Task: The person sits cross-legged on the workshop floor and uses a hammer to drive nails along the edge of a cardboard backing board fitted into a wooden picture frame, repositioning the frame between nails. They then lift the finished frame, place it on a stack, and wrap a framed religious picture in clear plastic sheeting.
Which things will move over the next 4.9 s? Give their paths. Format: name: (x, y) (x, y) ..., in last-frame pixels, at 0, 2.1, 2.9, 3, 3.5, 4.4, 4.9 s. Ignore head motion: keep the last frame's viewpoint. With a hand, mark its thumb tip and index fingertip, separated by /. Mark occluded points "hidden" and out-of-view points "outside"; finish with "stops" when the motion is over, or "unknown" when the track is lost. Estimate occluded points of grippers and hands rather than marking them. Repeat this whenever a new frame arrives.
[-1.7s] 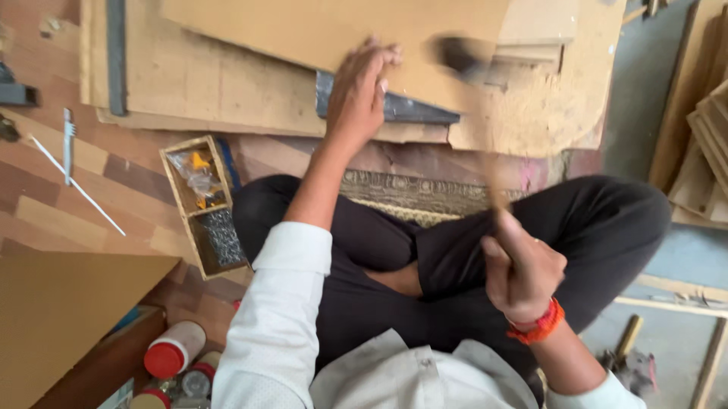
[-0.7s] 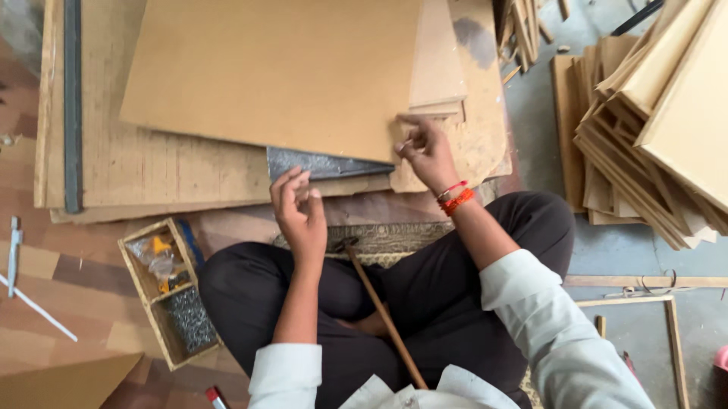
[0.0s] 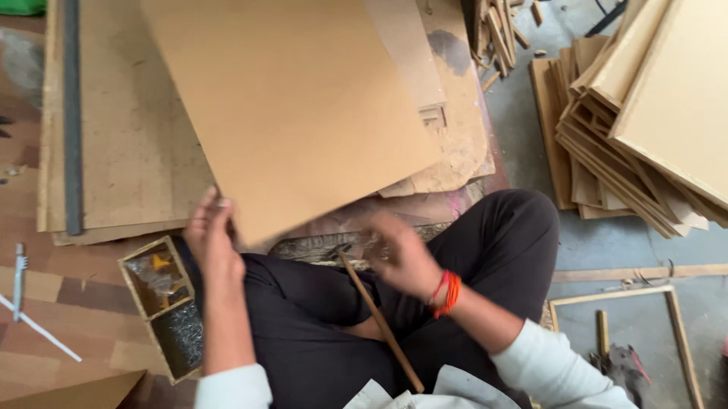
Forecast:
wooden-handled hammer: (377, 314) hidden (372, 269) (385, 240) (381, 196) stops
picture frame with brown backing board: (290, 102) (331, 133) (244, 101) (248, 115) (249, 131) (250, 135) (251, 117)
left hand: (233, 204)/(221, 189) (311, 172)/(307, 171) (337, 170)/(332, 162) (339, 169)/(334, 162) (337, 168)/(335, 162) (326, 172)/(323, 144) (188, 200)/(155, 187)
right hand: (365, 250)/(356, 219) (351, 176)/(334, 153) (403, 308)/(390, 263) (413, 291)/(407, 257) (412, 251)/(409, 224) (410, 257)/(398, 222) (411, 257)/(402, 219)

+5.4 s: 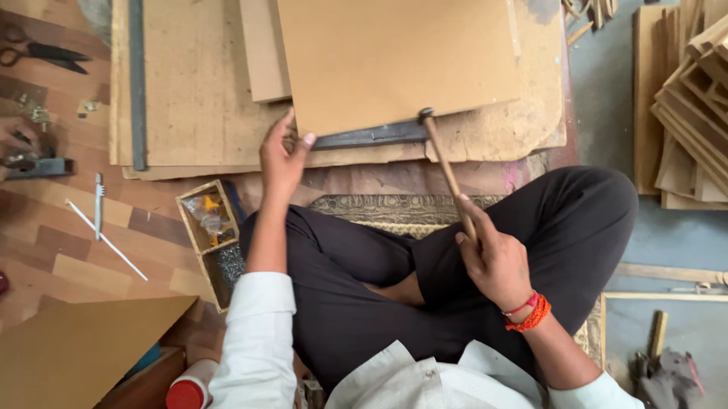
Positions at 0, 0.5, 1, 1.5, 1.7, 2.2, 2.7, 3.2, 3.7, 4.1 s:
wooden-handled hammer: (447, 173) (420, 169) (414, 170) (374, 156) (361, 143) (352, 139) (411, 155) (556, 87) (525, 127) (437, 134)
picture frame with brown backing board: (398, 55) (401, 68) (401, 68) (397, 66) (398, 72) (394, 66) (394, 66) (394, 66) (372, 77) (370, 78)
left hand: (311, 139)/(290, 113) (242, 273)/(237, 265) (229, 250)/(225, 252) (317, 122)/(312, 117) (320, 124)/(313, 120) (303, 124)/(300, 106) (245, 181)/(235, 171) (243, 270)/(238, 265) (227, 220)/(222, 215) (341, 107)/(334, 105)
right hand: (459, 237)/(465, 196) (436, 231)/(439, 192) (434, 231)/(436, 191) (417, 209)/(406, 178) (409, 201)/(397, 172) (408, 200)/(395, 175) (443, 214)/(438, 181) (568, 162)/(577, 120) (552, 192)/(549, 153) (469, 211)/(473, 180)

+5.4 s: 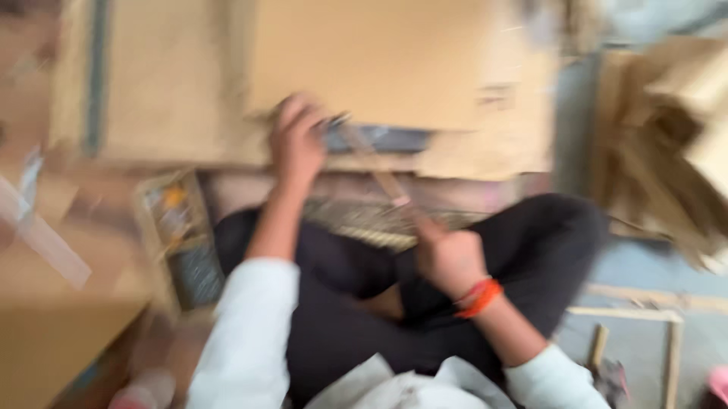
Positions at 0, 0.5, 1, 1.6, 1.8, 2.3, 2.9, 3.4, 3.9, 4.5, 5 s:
wooden-handled hammer: (373, 165) (629, 181) (540, 189) (411, 180) (409, 152) (381, 166) (393, 171) (407, 292) stops
picture frame with brown backing board: (370, 57) outside outside (333, 69) (332, 74) (330, 69) (332, 62) (340, 12) (357, 3) (372, 32) (387, 15)
right hand: (424, 239)/(410, 207) (523, 245)/(532, 208) (494, 249)/(498, 221) (443, 244)/(443, 216) (438, 232)/(440, 204) (431, 235)/(427, 209) (429, 241)/(427, 208) (430, 255)/(425, 238) (425, 153)/(423, 129) (315, 180)/(324, 140) (356, 128)/(355, 109)

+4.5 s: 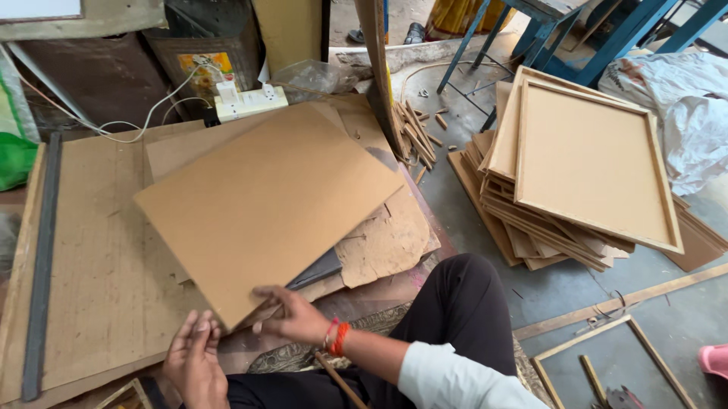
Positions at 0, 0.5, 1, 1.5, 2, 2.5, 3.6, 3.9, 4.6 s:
wooden-handled hammer: (339, 381) (339, 381) (339, 381) (312, 384) (257, 298) (239, 308) (287, 302) (293, 293) (295, 299)
picture frame with brown backing board: (267, 204) (272, 192) (278, 195) (278, 195) (296, 216) (294, 217) (274, 232) stops
left hand: (204, 321)/(196, 309) (150, 364)/(129, 363) unknown
right hand: (258, 328)/(257, 293) (281, 273)/(275, 258) (348, 360)/(327, 332) (384, 405)/(363, 371) (355, 337)/(342, 311) (349, 336)/(333, 314) (368, 337)/(358, 307) stops

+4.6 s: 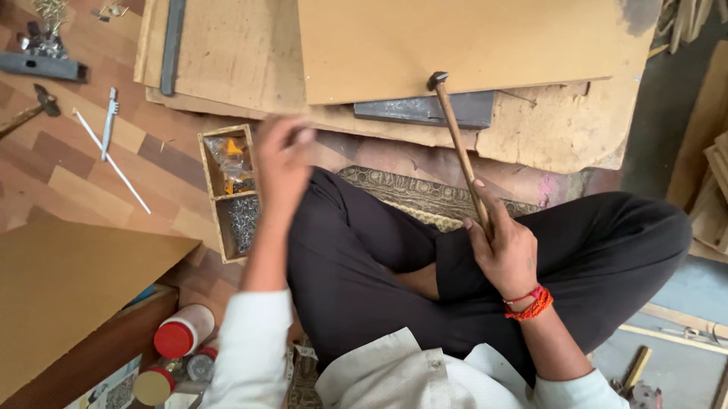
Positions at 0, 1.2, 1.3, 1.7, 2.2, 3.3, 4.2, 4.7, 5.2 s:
wooden-handled hammer: (461, 150) (448, 138) (455, 141) (513, 151) (629, 113) (505, 107) (461, 137) (557, 153) (495, 149)
picture frame with brown backing board: (457, 45) (458, 41) (454, 34) (432, 33) (432, 33) (404, 41) (404, 27) outside outside
left hand: (307, 134)/(306, 125) (380, 92)/(383, 48) (375, 87)/(373, 43) (247, 159)/(241, 160) (250, 214)/(247, 213) (410, 86)/(404, 82) (379, 84)/(387, 44) (253, 206)/(244, 202) (227, 175)/(220, 166)
right hand: (469, 221)/(481, 182) (480, 216)/(480, 183) (479, 221)/(480, 186) (515, 227)/(530, 194) (624, 185)/(640, 150) (499, 206)/(517, 179) (484, 218)/(489, 182) (562, 223)/(577, 187) (513, 231)/(526, 186)

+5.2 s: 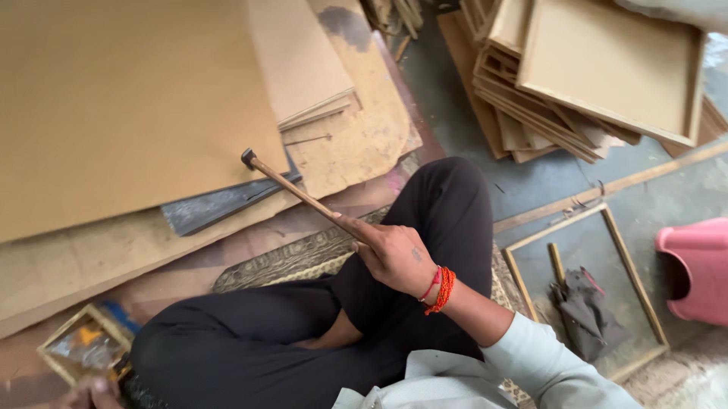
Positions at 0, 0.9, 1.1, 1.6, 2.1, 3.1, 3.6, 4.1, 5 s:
wooden-handled hammer: (300, 194) (279, 190) (267, 194) (333, 190) (339, 306) (348, 308) stops
picture frame with brown backing board: (131, 102) (122, 168) (126, 162) (140, 167) (110, 105) (116, 116) stops
bundle of religious picture and clear plastic sheeting: (682, 11) (682, 11) (682, 11) (682, 11) (682, 11) outside outside outside (138, 201)
left hand: (90, 365)/(79, 361) (219, 182)/(207, 179) (220, 183)/(206, 181) (196, 183)/(187, 157) (212, 206)/(221, 187) (226, 219)/(217, 217) (240, 215)/(232, 203) (151, 164)/(223, 117) (197, 245)/(157, 228)
right hand: (356, 247)/(337, 209) (338, 242)/(320, 216) (336, 246)/(315, 221) (343, 246)/(327, 228) (380, 340)/(361, 315) outside outside unknown

